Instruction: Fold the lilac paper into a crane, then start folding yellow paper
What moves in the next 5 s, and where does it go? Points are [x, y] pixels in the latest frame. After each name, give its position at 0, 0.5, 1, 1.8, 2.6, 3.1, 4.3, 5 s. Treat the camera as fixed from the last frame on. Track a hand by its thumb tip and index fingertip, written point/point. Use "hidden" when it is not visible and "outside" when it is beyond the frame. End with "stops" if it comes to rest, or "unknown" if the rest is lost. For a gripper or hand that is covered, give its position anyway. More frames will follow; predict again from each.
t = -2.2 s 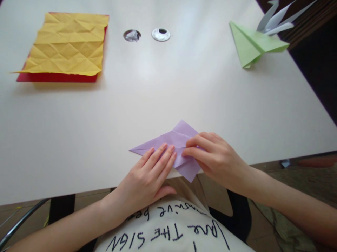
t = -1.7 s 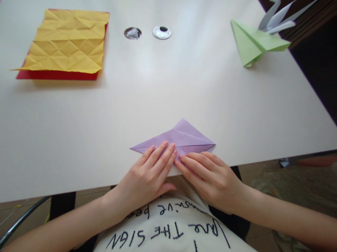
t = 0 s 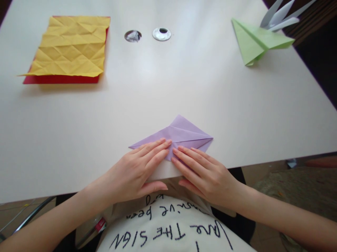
lilac origami paper: [176, 140] [176, 140] [176, 142] [176, 142] [177, 142] [176, 142] [174, 143] [153, 160]
right hand: [181, 180]/[173, 159] [172, 187]/[167, 159] [184, 184]/[181, 154] [212, 174]/[204, 140] [221, 166]/[216, 140] [211, 158]/[209, 141] [181, 183]/[183, 143] [171, 190]/[161, 155]

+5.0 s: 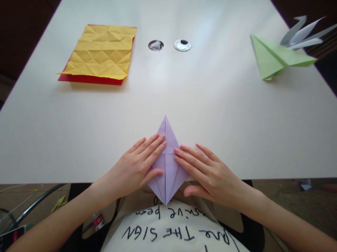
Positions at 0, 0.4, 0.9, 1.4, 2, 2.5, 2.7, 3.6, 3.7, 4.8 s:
lilac origami paper: [167, 162] [167, 163] [169, 160] [170, 161] [169, 160] [170, 159] [172, 154] [170, 150] [171, 150] [172, 134]
left hand: [161, 170]/[166, 145] [162, 175]/[167, 146] [166, 173]/[172, 143] [165, 172]/[175, 149] [167, 172]/[175, 150] [163, 200]/[169, 155] [166, 196]/[169, 152] [164, 215]/[168, 169] [162, 217]/[167, 174] [158, 199]/[168, 171]
right hand: [182, 193]/[174, 158] [182, 194]/[171, 157] [184, 158]/[175, 138] [184, 135]/[172, 122] [183, 137]/[172, 120] [183, 137]/[172, 120] [183, 132]/[173, 118] [177, 153]/[164, 135] [177, 153]/[164, 135] [179, 135]/[167, 119]

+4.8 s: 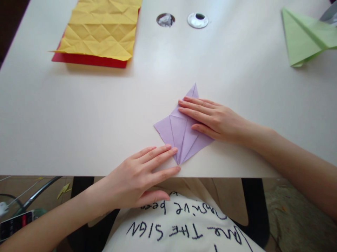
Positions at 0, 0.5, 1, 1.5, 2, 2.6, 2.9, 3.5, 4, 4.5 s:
lilac origami paper: [184, 126] [183, 133] [171, 144] [169, 145] [177, 148] [171, 149] [169, 149] [173, 155] [171, 157] [171, 157]
left hand: [168, 196]/[178, 167] [173, 186]/[175, 147] [162, 157]/[181, 149] [161, 157]/[180, 148] [167, 165]/[178, 157] [160, 160]/[163, 150] [160, 160]/[162, 151] [155, 152]/[158, 137] [157, 152]/[158, 134] [158, 151]/[158, 135]
right hand: [192, 128]/[179, 108] [193, 133]/[186, 113] [218, 153]/[205, 147] [215, 160]/[205, 147] [197, 172]/[183, 154] [191, 173]/[176, 156] [191, 174]/[176, 158] [189, 178]/[175, 157] [185, 167]/[170, 147] [185, 166]/[171, 148]

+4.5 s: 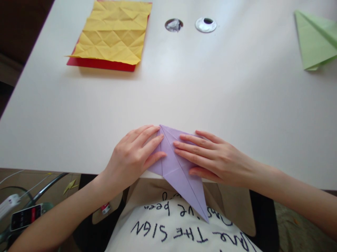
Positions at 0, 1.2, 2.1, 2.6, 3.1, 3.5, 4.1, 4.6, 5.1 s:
lilac origami paper: [176, 160] [175, 160] [173, 167] [173, 167] [174, 168] [173, 167] [174, 167] [175, 167] [178, 162]
left hand: [163, 153]/[163, 137] [162, 152]/[163, 138] [163, 154]/[170, 143] [164, 153]/[170, 143] [164, 153]/[170, 143] [162, 152]/[169, 142] [163, 150]/[168, 143] [169, 152]/[172, 138] [171, 151]/[178, 135]
right hand: [190, 170]/[176, 150] [191, 171]/[176, 155] [192, 178]/[178, 167] [192, 176]/[178, 168] [194, 177]/[179, 169] [193, 177]/[179, 169] [194, 177]/[179, 168] [192, 175]/[178, 163] [196, 138]/[181, 136]

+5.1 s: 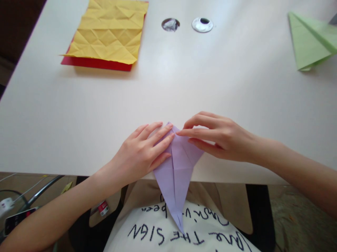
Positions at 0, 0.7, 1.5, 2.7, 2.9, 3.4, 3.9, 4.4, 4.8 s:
lilac origami paper: [175, 162] [174, 163] [172, 138] [171, 136] [171, 134] [173, 124] [174, 120] stops
left hand: [168, 152]/[175, 135] [167, 152]/[175, 135] [168, 131]/[175, 125] [166, 155]/[174, 142] [167, 152]/[174, 141] [170, 143]/[177, 134] [172, 142]/[177, 130] [174, 149]/[177, 129] [175, 152]/[178, 130]
right hand: [192, 138]/[178, 137] [203, 153]/[183, 151] [194, 146]/[183, 137] [189, 172]/[177, 149] [191, 167]/[177, 144] [190, 175]/[179, 142] [187, 197]/[176, 154] [188, 210]/[177, 166] [189, 213]/[177, 172]

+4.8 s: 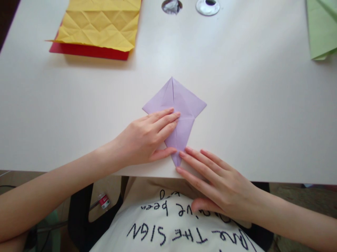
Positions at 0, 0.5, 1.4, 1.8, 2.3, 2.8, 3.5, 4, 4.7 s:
lilac origami paper: [175, 114] [175, 114] [175, 114] [175, 114] [175, 114] [175, 115] [176, 116] [186, 135] [184, 139]
left hand: [177, 149]/[179, 126] [178, 151]/[180, 128] [180, 150]/[178, 128] [180, 148]/[180, 128] [179, 147]/[179, 128] [178, 148]/[178, 129] [177, 150]/[180, 129] [162, 151]/[179, 144] [175, 177]/[183, 151]
right hand: [191, 211]/[178, 170] [192, 209]/[180, 166] [193, 207]/[180, 168] [190, 197]/[179, 164] [190, 197]/[178, 165] [193, 201]/[179, 170] [194, 205]/[179, 173] [195, 148]/[186, 135] [188, 137]/[192, 142]

